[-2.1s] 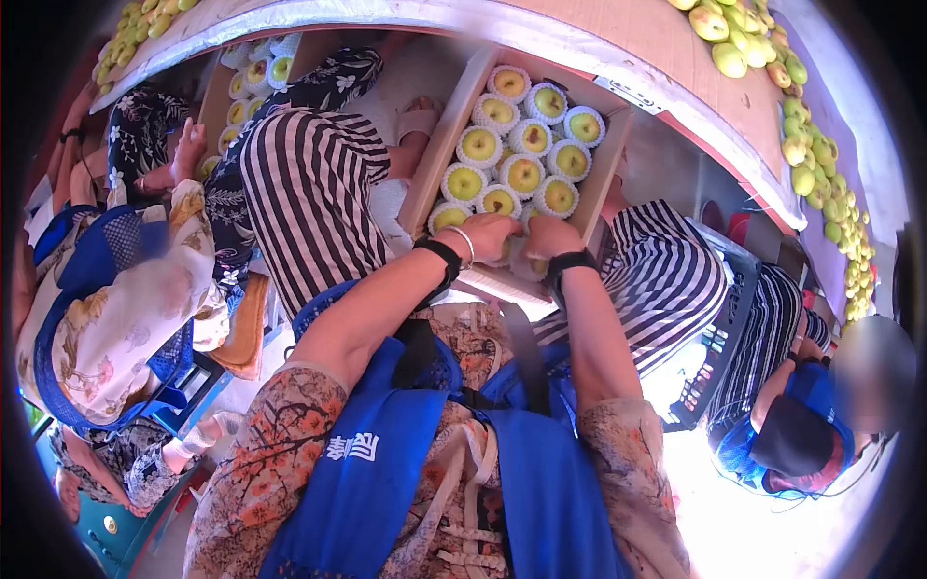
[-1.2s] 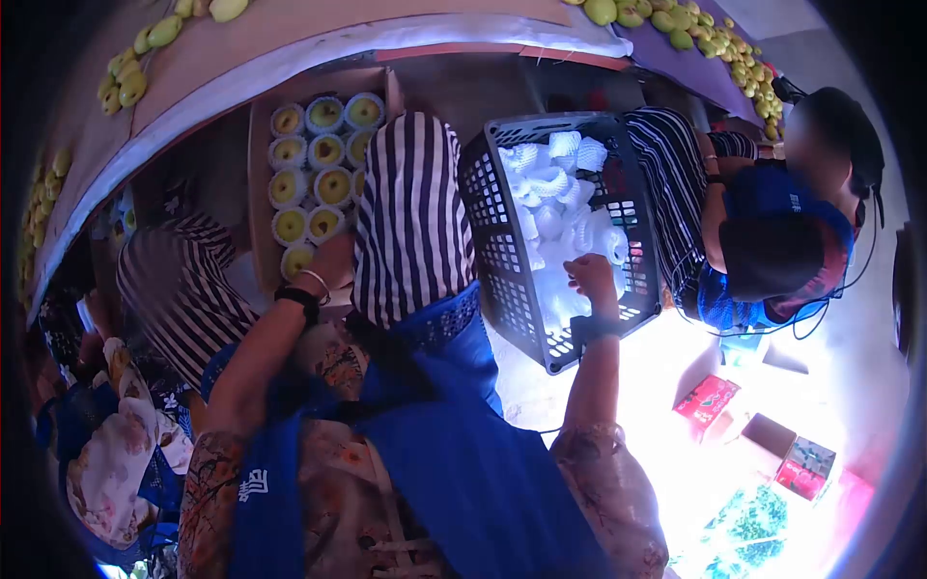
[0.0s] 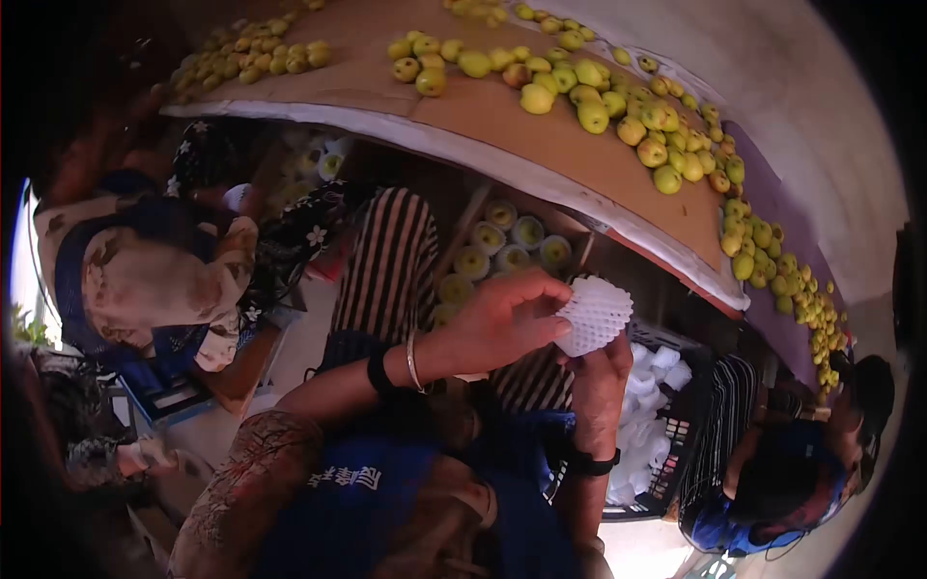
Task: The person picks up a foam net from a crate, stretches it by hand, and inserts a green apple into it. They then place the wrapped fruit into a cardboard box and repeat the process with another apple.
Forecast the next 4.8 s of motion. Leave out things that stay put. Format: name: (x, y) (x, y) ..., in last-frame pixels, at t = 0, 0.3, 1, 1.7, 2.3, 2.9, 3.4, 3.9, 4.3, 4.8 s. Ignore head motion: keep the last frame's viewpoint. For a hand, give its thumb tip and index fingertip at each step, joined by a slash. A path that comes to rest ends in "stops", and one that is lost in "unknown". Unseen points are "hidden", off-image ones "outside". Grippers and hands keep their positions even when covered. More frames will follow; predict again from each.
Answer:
white foam net sleeve: (592, 316) (529, 302) (459, 271) (476, 339) (507, 313) (471, 287) (478, 288) (502, 310) (488, 321) (479, 347)
left hand: (562, 330)/(568, 303) (485, 304)/(501, 300) (420, 284)/(428, 267) (468, 322)/(479, 300) (469, 294)/(472, 285) (452, 268)/(454, 262) (456, 259)/(459, 263) (480, 302)/(473, 257) (482, 296)/(493, 273) (500, 320)/(514, 278)
right hand: (584, 333)/(586, 308) (519, 327)/(517, 296) (485, 318)/(547, 255) (491, 336)/(501, 301) (548, 309)/(559, 295) (490, 332)/(497, 321) (491, 320)/(502, 293) (526, 313)/(516, 305) (481, 338)/(485, 314) (462, 337)/(462, 316)

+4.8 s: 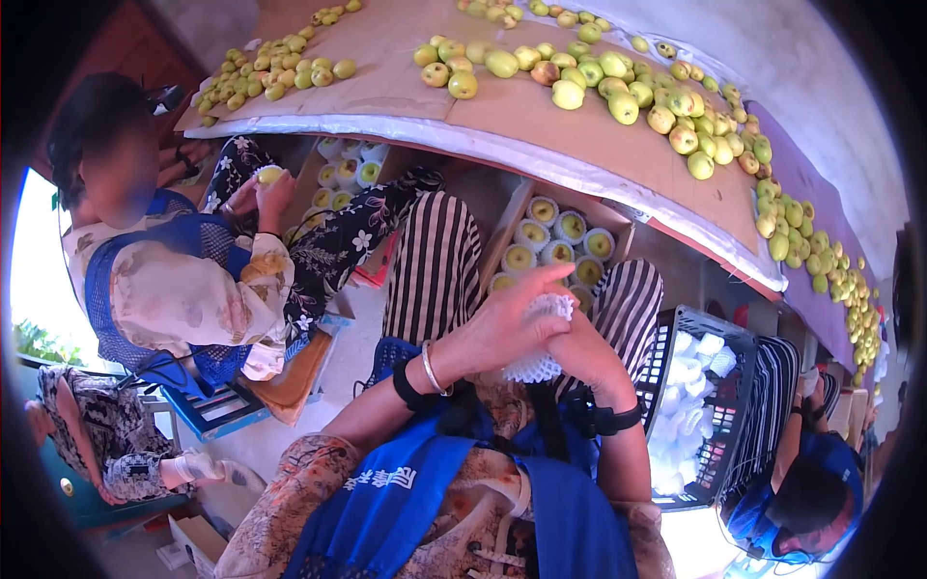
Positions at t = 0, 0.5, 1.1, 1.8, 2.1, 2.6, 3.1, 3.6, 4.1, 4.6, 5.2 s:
white foam net sleeve: (537, 340) (521, 323) (532, 311) (495, 316) (514, 264) hidden hidden hidden (513, 241) (549, 210) (560, 154)
left hand: (560, 311)/(570, 269) (526, 257)/(546, 243) (552, 318)/(560, 290) (488, 221)/(508, 260) (510, 192)/(518, 238) (496, 183)/(493, 228) (466, 177)/(468, 220) (493, 181)/(492, 221) (482, 170)/(502, 207) (555, 221)/(561, 208) (556, 151)/(563, 154)
right hand: (522, 331)/(520, 310) (512, 346)/(510, 300) (501, 347)/(502, 331) (473, 355)/(487, 344) (510, 270)/(520, 267) (487, 245)/(494, 237) (462, 227)/(472, 223) (474, 229)/(481, 225) (517, 273)/(520, 252) (567, 236)/(562, 232) (609, 140)/(608, 144)

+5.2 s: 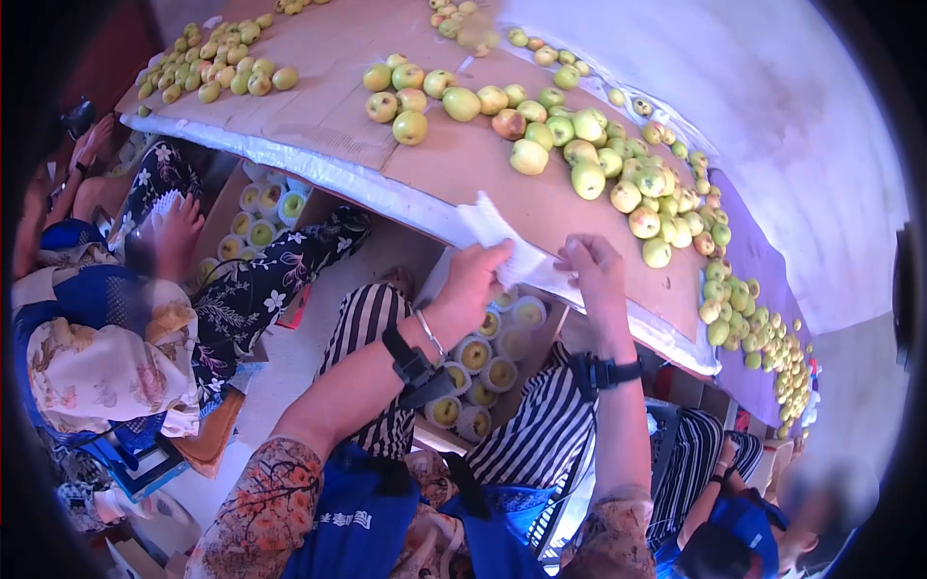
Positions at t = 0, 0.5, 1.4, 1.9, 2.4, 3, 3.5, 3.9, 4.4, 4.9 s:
white foam net sleeve: (510, 246) (469, 216) (514, 257) (486, 366) (458, 356) (492, 380) (503, 383) (502, 401) (492, 422) (485, 432)
pale green apple: (529, 156) (528, 157) (573, 374) (571, 411) (512, 453) (503, 452) (501, 455) (520, 441) (521, 457) (523, 459)
left hand: (507, 243)/(513, 245) (473, 219)/(483, 215) (521, 274)/(526, 272) (496, 385)/(498, 364) (468, 371)/(477, 353) (492, 393)/(490, 377) (495, 403)/(487, 390) (494, 437)/(502, 404) (477, 438)/(486, 426) (471, 447)/(495, 428)
right hand: (572, 241)/(568, 240) (520, 170)/(534, 135) (596, 396)/(578, 354) (593, 425)/(575, 390) (524, 481)/(515, 423) (522, 476)/(500, 423) (521, 479)/(499, 424) (546, 461)/(517, 418) (552, 480)/(515, 427) (550, 480)/(520, 426)

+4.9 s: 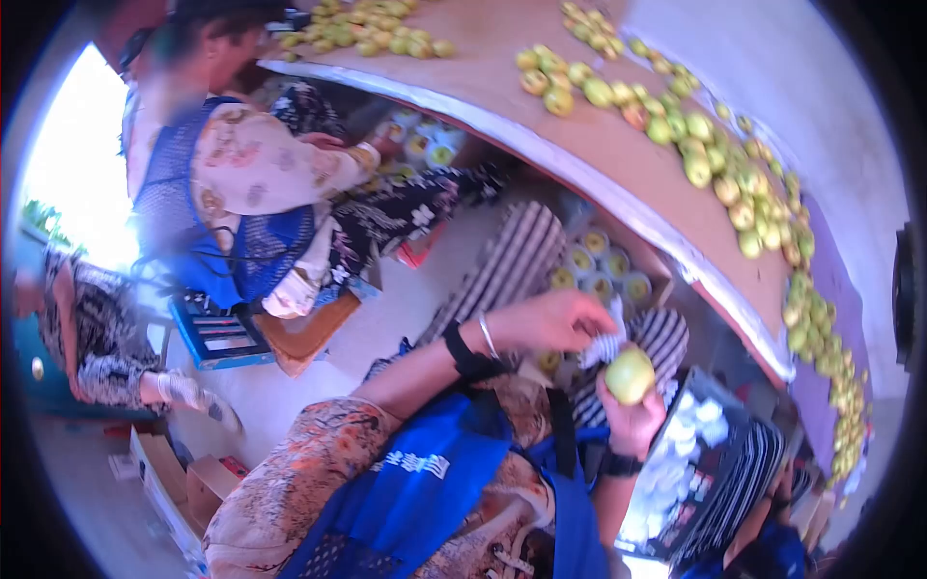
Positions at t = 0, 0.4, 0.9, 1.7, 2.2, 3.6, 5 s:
white foam net sleeve: (604, 336) (610, 347) (605, 339) (610, 319) (592, 281) (614, 270) (637, 296)
pale green apple: (629, 376) (633, 375) (625, 371) (619, 363) (632, 337) (621, 321) (631, 314)
left hand: (590, 346)/(614, 333) (601, 340)/(614, 333) (589, 343)/(615, 327) (606, 318)/(613, 309) (580, 264)/(589, 267) (612, 296)/(611, 286) (622, 328)/(625, 281)
right hand: (653, 390)/(631, 345) (658, 391)/(630, 342) (648, 389)/(625, 339) (642, 383)/(626, 330) (661, 351)/(640, 319) (600, 335)/(651, 293) (617, 337)/(654, 312)

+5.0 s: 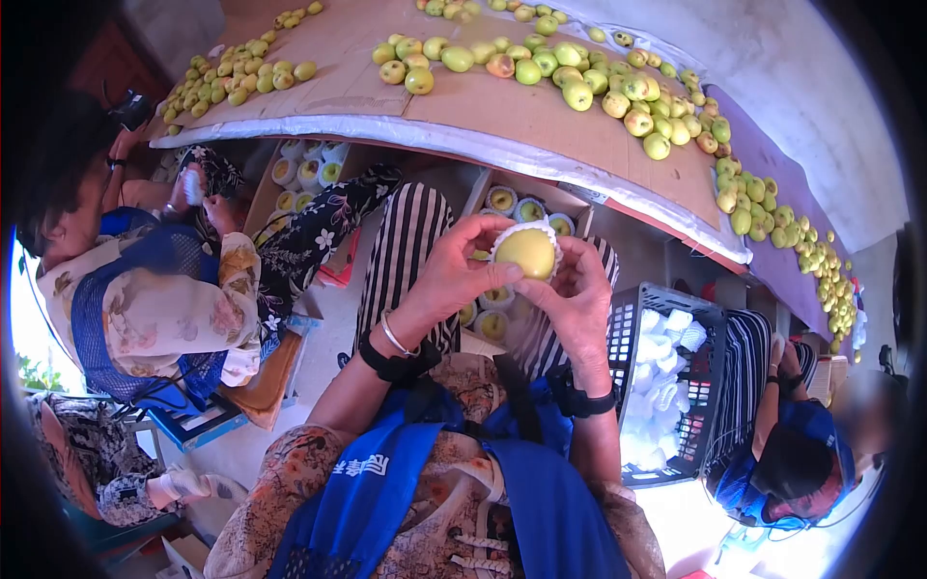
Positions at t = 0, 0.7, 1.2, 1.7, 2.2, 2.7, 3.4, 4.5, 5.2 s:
white foam net sleeve: (527, 236) (533, 248) (532, 253) (522, 262) (508, 256) (507, 247) (517, 261) (510, 259) (505, 269)
pale green apple: (527, 255) (527, 260) (526, 260) (517, 259) (501, 253) (494, 246) (503, 257) (503, 256) (507, 271)
left hand: (518, 272)/(511, 226) (518, 271)/(510, 225) (521, 266)/(517, 228) (512, 246)/(503, 240) (522, 260)/(505, 221) (460, 213)/(479, 211) (478, 231)/(492, 223) (505, 241)/(495, 227) (485, 227)/(514, 229)
right hand: (521, 282)/(553, 245) (546, 274)/(572, 251) (540, 287)/(562, 261) (515, 291)/(539, 246) (502, 294)/(521, 242) (540, 269)/(556, 250) (537, 276)/(534, 260) (509, 286)/(526, 244) (545, 266)/(551, 250)

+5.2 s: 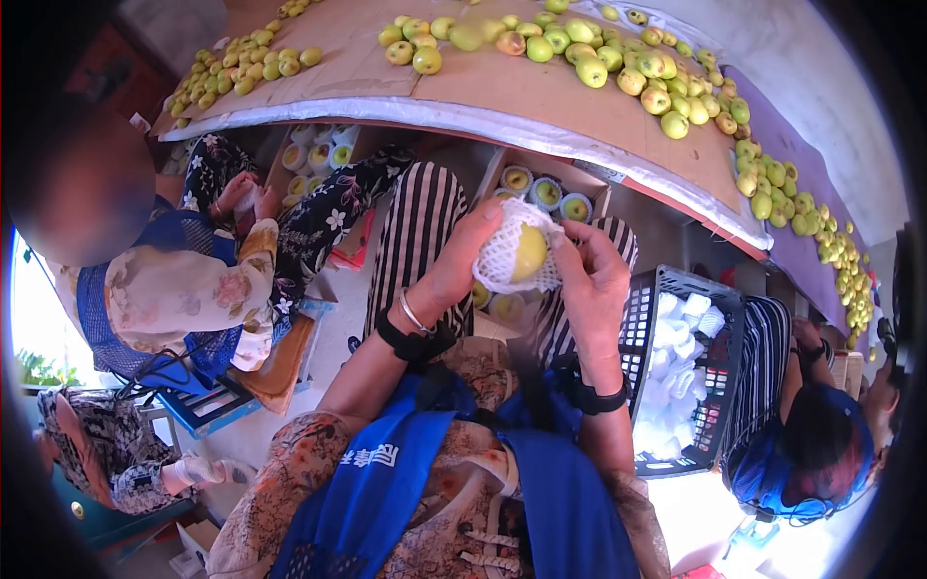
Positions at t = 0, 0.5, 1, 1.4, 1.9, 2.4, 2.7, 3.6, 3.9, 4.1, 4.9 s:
white foam net sleeve: (516, 248) (513, 250) (526, 243) (524, 241) (534, 253) (536, 252) (528, 251) (561, 239) (552, 246) (539, 254) (526, 254)
pale green apple: (519, 250) (516, 250) (529, 237) (521, 241) (534, 256) (534, 254) (527, 254) (561, 242) (550, 248) (538, 256) (530, 264)
left hand: (495, 204)/(525, 206) (479, 205)/(516, 200) (482, 200)/(534, 201) (498, 209)/(529, 204) (527, 228)/(534, 216) (534, 234)/(538, 217) (526, 230)/(535, 213) (523, 244)/(516, 231) (520, 231)/(513, 207) (532, 241)/(532, 226) (538, 244)/(536, 227)
right hand: (558, 244)/(565, 229) (558, 252)/(554, 246) (558, 262)/(561, 244) (562, 258)/(562, 244) (547, 259)/(549, 249) (562, 256)/(559, 248) (569, 251)/(558, 246) (580, 239)/(575, 229) (559, 249)/(561, 238) (544, 255)/(561, 236) (512, 287)/(558, 220)

